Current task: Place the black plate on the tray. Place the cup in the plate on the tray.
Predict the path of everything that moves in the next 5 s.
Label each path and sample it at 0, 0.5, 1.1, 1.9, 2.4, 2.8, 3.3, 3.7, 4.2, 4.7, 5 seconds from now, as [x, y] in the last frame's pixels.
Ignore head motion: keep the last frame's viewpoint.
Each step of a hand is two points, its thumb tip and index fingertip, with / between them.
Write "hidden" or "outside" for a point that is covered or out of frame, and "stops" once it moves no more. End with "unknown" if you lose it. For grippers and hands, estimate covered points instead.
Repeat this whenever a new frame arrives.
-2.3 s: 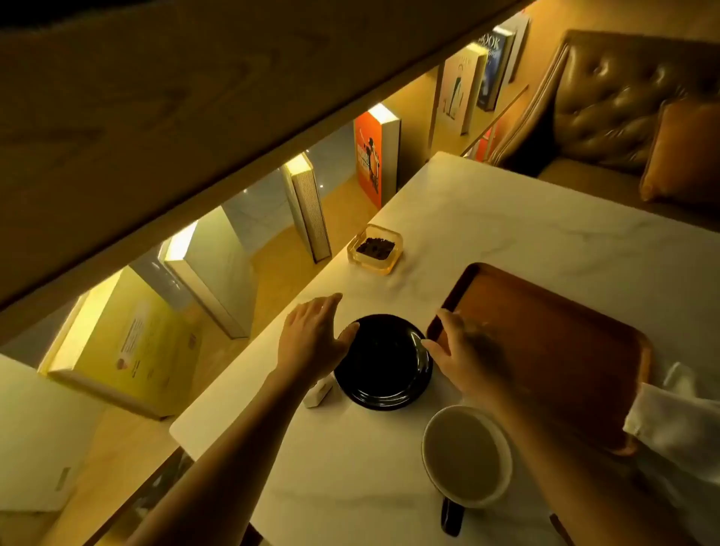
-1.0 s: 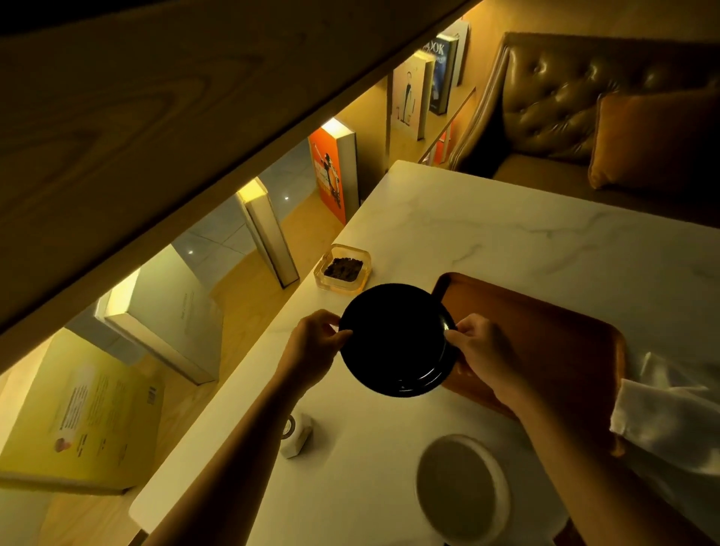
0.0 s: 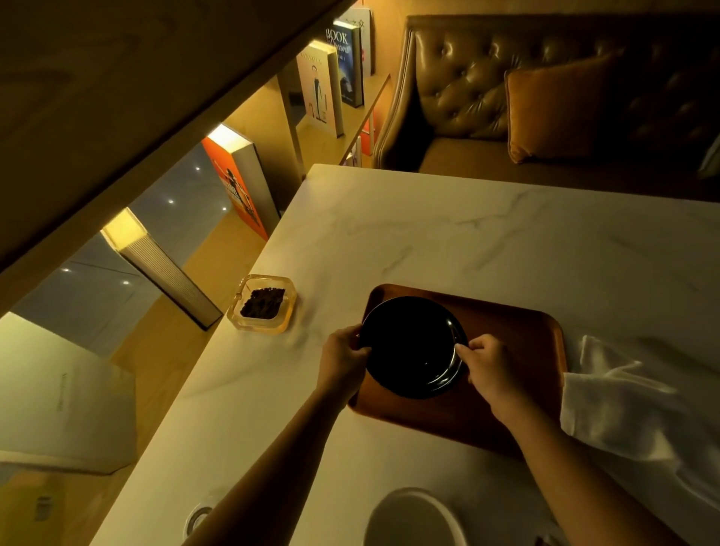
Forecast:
black plate: [413, 347] [408, 346] [407, 367] stops
black cup with white interior: [414, 525] [414, 525] [414, 525] [414, 535] [417, 534] [421, 470] [415, 355] [408, 331] stops
left hand: [375, 345]/[380, 326] [367, 343]/[365, 326] [351, 391]/[337, 332] outside/[374, 497] outside/[388, 505] outside/[391, 445] [400, 402]/[381, 334] [393, 369]/[379, 310] [392, 368]/[379, 315] [390, 365]/[379, 307] [384, 364]/[378, 307]
right hand: [457, 344]/[460, 350] [453, 346]/[457, 352] [463, 403]/[471, 364] outside/[441, 500] outside/[442, 497] [435, 532]/[450, 436] [419, 408]/[439, 335] [415, 373]/[435, 315] [413, 374]/[431, 319] [409, 376]/[436, 319] [411, 377]/[436, 316]

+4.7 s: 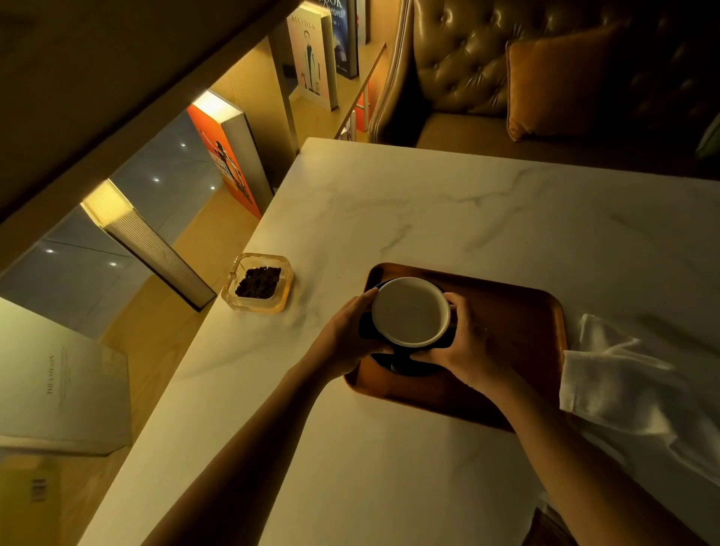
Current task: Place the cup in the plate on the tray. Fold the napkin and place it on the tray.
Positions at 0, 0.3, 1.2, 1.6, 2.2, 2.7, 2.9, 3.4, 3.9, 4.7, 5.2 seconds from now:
white cloth napkin: [632, 393] [632, 393] [632, 393] [632, 393] [638, 387] [713, 392] [707, 369] [631, 485] outside [397, 520] outside
left hand: [391, 344]/[379, 285] [385, 343]/[378, 286] [507, 370]/[492, 321] [633, 424]/[619, 371] [618, 413]/[618, 386] [674, 321]/[653, 318] [681, 267]/[657, 265] [494, 350]/[504, 360] outside [306, 411]/[307, 406] [287, 507]/[295, 502]
right hand: [410, 355]/[437, 298] [412, 356]/[438, 294] [557, 392]/[589, 340] [683, 446]/[718, 406] [713, 468]/[701, 454] outside outside outside outside [511, 453]/[514, 462] outside

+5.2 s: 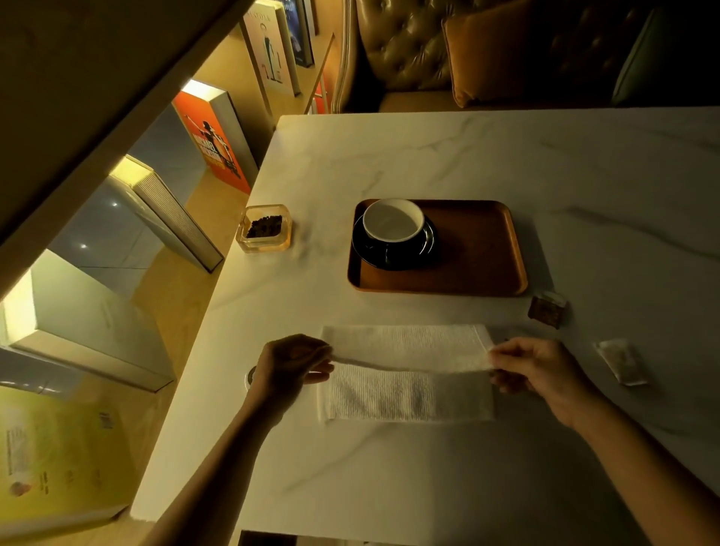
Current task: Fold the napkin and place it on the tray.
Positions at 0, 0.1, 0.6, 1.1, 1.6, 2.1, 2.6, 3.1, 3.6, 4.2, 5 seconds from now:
white cloth napkin: [406, 373] [407, 374] [407, 377] [407, 378] [406, 377] [406, 377] [409, 378] [417, 368] [416, 384] [422, 391] [440, 391]
left hand: [326, 351]/[331, 348] [326, 364]/[330, 362] [329, 404]/[328, 405] [335, 386]/[327, 392] [394, 372]/[386, 333] [373, 370]/[359, 329] [344, 349]/[326, 341] [358, 324]/[360, 335] [405, 339]/[409, 346] [419, 349]/[413, 356] [423, 354]/[440, 358]
right hand: [490, 357]/[486, 356] [491, 370]/[489, 370] [488, 406]/[486, 404] [482, 395]/[480, 396] [413, 371]/[414, 330] [446, 367]/[451, 326] [463, 350]/[478, 345] [456, 333]/[471, 335] [407, 335]/[421, 344] [426, 356]/[410, 370] [465, 371]/[470, 347]

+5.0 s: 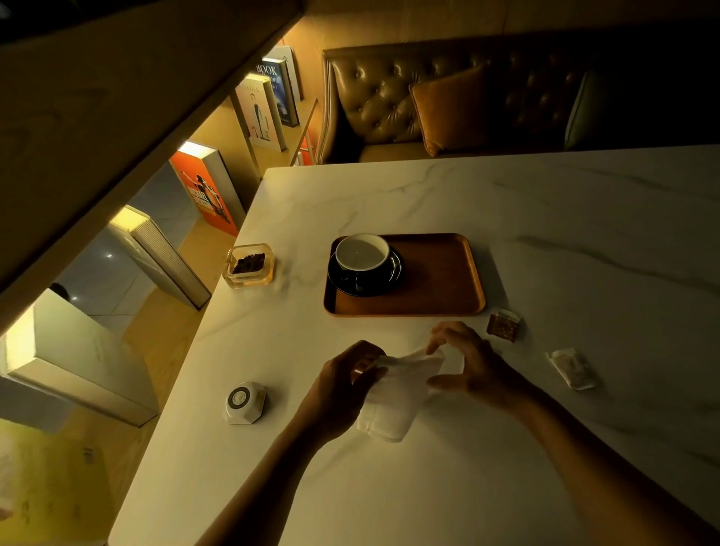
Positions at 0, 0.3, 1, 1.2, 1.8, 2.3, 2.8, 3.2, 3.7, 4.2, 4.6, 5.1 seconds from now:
white cloth napkin: [397, 394] [396, 400] [404, 433] [399, 417] [403, 413] [403, 413] [403, 413] [403, 413] [404, 417] [412, 402] [435, 333] [451, 283]
left hand: [381, 362]/[392, 362] [375, 360]/[383, 357] [375, 387]/[373, 394] [368, 371]/[364, 381] [413, 421]/[405, 379] [390, 433]/[404, 392] [397, 414]/[392, 373] [394, 423]/[392, 378] [383, 394]/[352, 385] [386, 384]/[371, 372] [404, 309]/[405, 305] [422, 259]/[420, 266]
right hand: [422, 378]/[424, 355] [432, 380]/[436, 369] [426, 386]/[431, 380] [421, 371]/[427, 365] [414, 436]/[426, 401] [441, 462]/[443, 424] [424, 419]/[423, 390] [409, 422]/[410, 378] [415, 388]/[429, 388] [424, 374]/[434, 358] [451, 308]/[458, 304] [461, 262]/[468, 261]

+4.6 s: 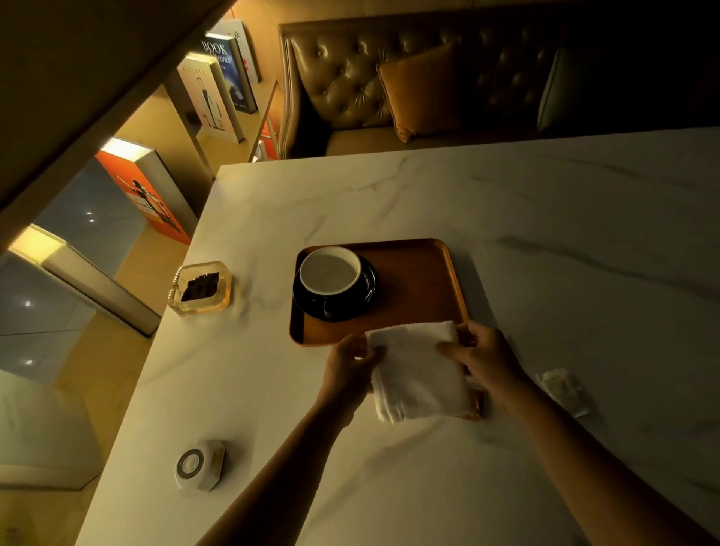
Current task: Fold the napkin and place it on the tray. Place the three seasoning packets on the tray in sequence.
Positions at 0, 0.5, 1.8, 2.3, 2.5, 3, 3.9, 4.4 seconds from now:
white cloth napkin: [417, 371] [432, 302] [418, 268] stops
brown seasoning packet: [476, 402] [476, 402] [476, 402] [476, 402] [476, 402] [476, 402] [461, 406] [420, 359]
left hand: [380, 343]/[381, 338] [399, 276]/[397, 283] [416, 279]/[404, 250] [423, 270]/[408, 252] [423, 278]/[407, 258] [398, 375]/[379, 344] [392, 408]/[375, 369] [396, 407]/[379, 365]
right hand: [434, 339]/[442, 332] [442, 276]/[449, 274] [425, 267]/[426, 249] [425, 271]/[429, 252] [434, 277]/[438, 255] [443, 369]/[447, 339] [454, 389]/[453, 379] [421, 341]/[419, 341]

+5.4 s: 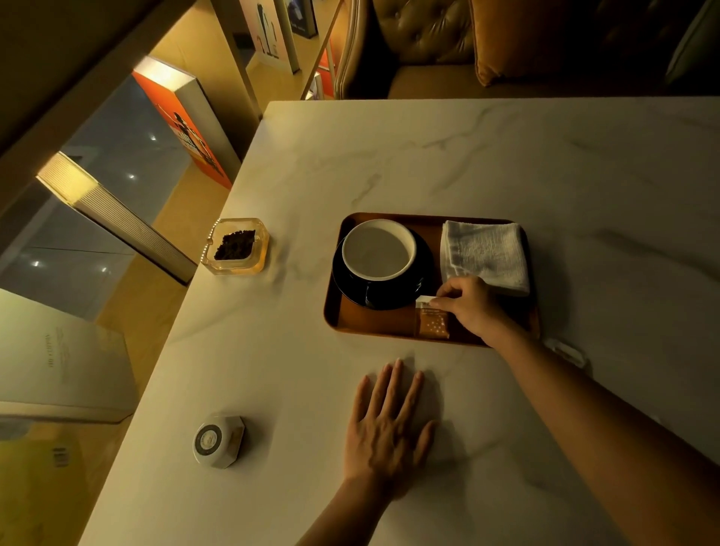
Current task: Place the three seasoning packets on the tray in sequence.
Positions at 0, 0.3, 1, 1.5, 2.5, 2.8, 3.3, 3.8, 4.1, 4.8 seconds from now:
brown seasoning packet: [568, 355] [568, 355] [561, 371] [559, 362] [470, 320] stops
white seasoning packet: [641, 448] [641, 448] [641, 448] [641, 448] hidden hidden hidden [651, 442] [648, 444] [597, 448]
right hand: [430, 300]/[432, 297] [443, 298]/[443, 284] [547, 357]/[567, 336] [561, 345]/[558, 346] [472, 303]/[479, 304] [471, 304]/[478, 300] [528, 326]/[541, 310] [641, 432]/[672, 432] [634, 443]/[671, 448] [576, 454]/[595, 442]

